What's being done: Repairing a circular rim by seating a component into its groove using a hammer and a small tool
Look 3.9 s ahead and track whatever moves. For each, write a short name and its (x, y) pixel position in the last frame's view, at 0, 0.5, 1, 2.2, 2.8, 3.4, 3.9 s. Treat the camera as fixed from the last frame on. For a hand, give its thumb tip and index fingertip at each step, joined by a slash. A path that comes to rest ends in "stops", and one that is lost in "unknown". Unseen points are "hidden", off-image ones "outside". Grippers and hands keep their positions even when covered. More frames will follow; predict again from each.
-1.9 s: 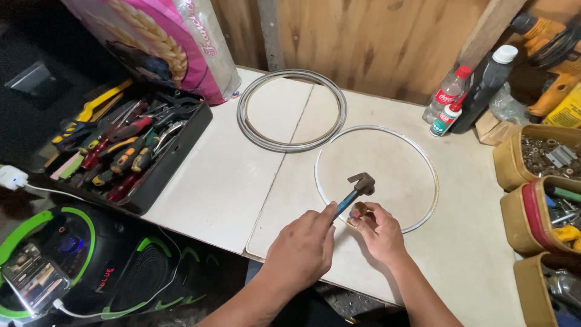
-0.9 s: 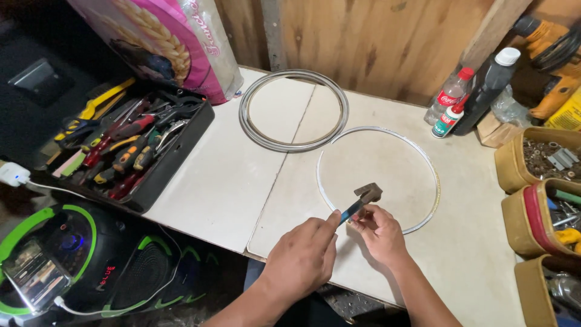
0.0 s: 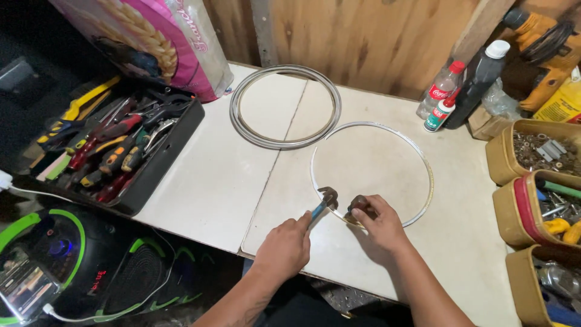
stubby red and black screwdriver: (357, 205) (353, 213) (353, 204) (359, 215) (354, 213) (345, 208) (395, 246)
thin white split ring: (371, 175) (371, 175) (374, 179) (381, 187) (375, 180) (393, 223) (386, 181)
right hand: (355, 210)/(355, 206) (348, 219)/(350, 213) (348, 210)/(352, 212) (356, 220)/(357, 221) (349, 223)/(348, 209) (342, 214)/(340, 214) (382, 246)/(389, 236)

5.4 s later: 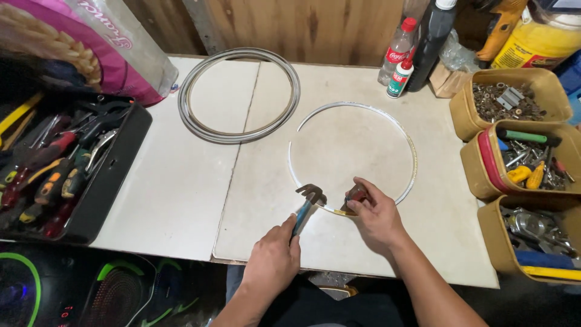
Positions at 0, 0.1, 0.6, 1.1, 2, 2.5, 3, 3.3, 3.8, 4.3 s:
claw hammer with blue handle: (300, 215) (300, 215) (301, 215) (300, 215) (302, 216) (310, 207) (327, 209) (320, 202) (314, 207) (327, 210)
stubby red and black screwdriver: (356, 195) (356, 195) (357, 196) (356, 196) (351, 199) (345, 200) (346, 200) (347, 197) (347, 197) (346, 203)
left hand: (297, 241)/(293, 215) (297, 240)/(293, 214) (297, 240)/(293, 215) (297, 241)/(293, 214) (297, 240)/(294, 215) (305, 237)/(303, 207) (316, 235)/(318, 206) (311, 231)/(310, 200) (307, 235)/(304, 205) (316, 239)/(319, 207)
right hand: (351, 203)/(355, 180) (350, 204)/(353, 181) (351, 204)/(353, 181) (350, 207)/(353, 182) (343, 211)/(344, 187) (339, 210)/(339, 210) (339, 211)/(342, 210) (343, 207)/(346, 205) (344, 208)/(347, 207) (343, 213)/(340, 208)

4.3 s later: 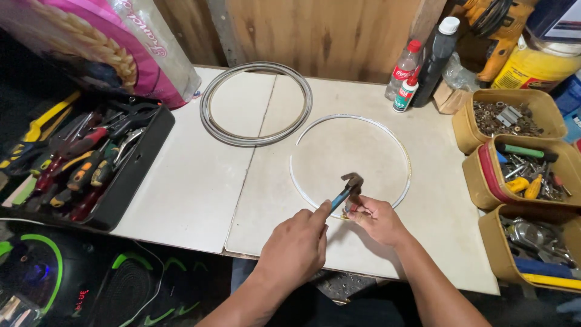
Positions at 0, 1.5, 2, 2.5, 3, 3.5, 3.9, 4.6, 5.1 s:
claw hammer with blue handle: (335, 203) (336, 208) (309, 217) (306, 219) (260, 199) (225, 214) stops
stubby red and black screwdriver: (352, 205) (350, 207) (353, 199) (358, 199) (417, 199) (396, 208) (390, 214) (388, 221) (403, 201)
left hand: (324, 231)/(328, 202) (323, 237)/(326, 208) (300, 242)/(302, 217) (299, 242)/(300, 218) (255, 222)/(254, 203) (274, 237)/(291, 209) (304, 253)/(309, 236) (247, 275)/(242, 275) (309, 217)/(313, 215)
right hand: (349, 214)/(346, 210) (348, 218)/(352, 217) (348, 207)/(347, 198) (359, 183)/(356, 194) (404, 199)/(405, 198) (385, 214)/(384, 205) (381, 218)/(381, 213) (379, 225)/(378, 219) (389, 202)/(403, 199)

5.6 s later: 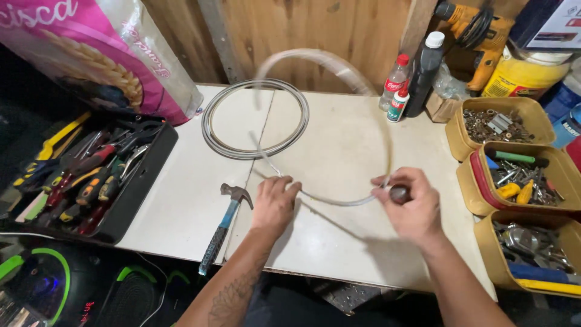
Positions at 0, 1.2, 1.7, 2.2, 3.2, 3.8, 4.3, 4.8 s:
stubby red and black screwdriver: (398, 193) (487, 213) (500, 224) (487, 215) (502, 229) (506, 229) (434, 213) (451, 238)
thin white split ring: (322, 129) (432, 120) (436, 136) (426, 132) (441, 140) (440, 137) (372, 156) (358, 162)
left hand: (293, 196)/(298, 190) (290, 189)/(293, 177) (312, 217)/(318, 199) (257, 288)/(254, 283) unknown
right hand: (373, 192)/(390, 176) (467, 192)/(479, 192) (475, 202)/(486, 202) (466, 201)/(477, 199) (479, 211)/(491, 212) (482, 208)/(493, 208) (419, 199)/(426, 194) (435, 226)/(438, 223)

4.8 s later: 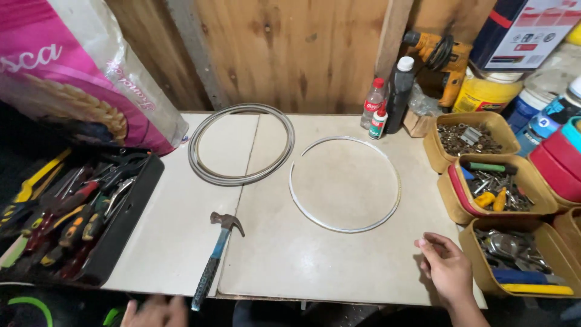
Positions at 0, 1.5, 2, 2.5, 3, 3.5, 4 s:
claw hammer with blue handle: (216, 257) (216, 257) (207, 211) (204, 215) stops
stubby red and black screwdriver: (438, 250) (249, 191) stops
thin white split ring: (345, 184) (345, 184) (345, 184) (345, 184) (345, 184) (343, 182) (379, 128)
beige cloth rag: hidden outside (568, 162) (477, 209) (385, 257) (262, 270) (352, 251)
right hand: (422, 240)/(424, 236) outside unknown

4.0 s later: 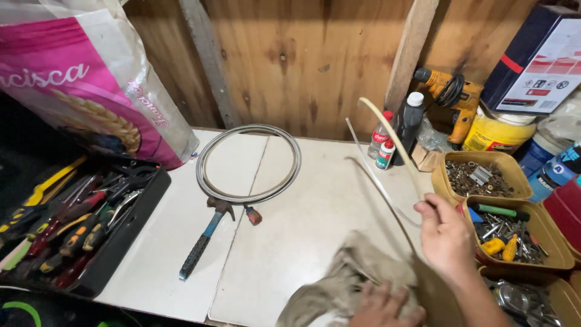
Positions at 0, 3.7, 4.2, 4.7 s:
thin white split ring: (389, 163) (347, 217) stops
beige cloth rag: (354, 286) (346, 288) outside hidden
right hand: (423, 208)/(424, 200) (365, 276)/(356, 269) outside (543, 271)/(541, 267)

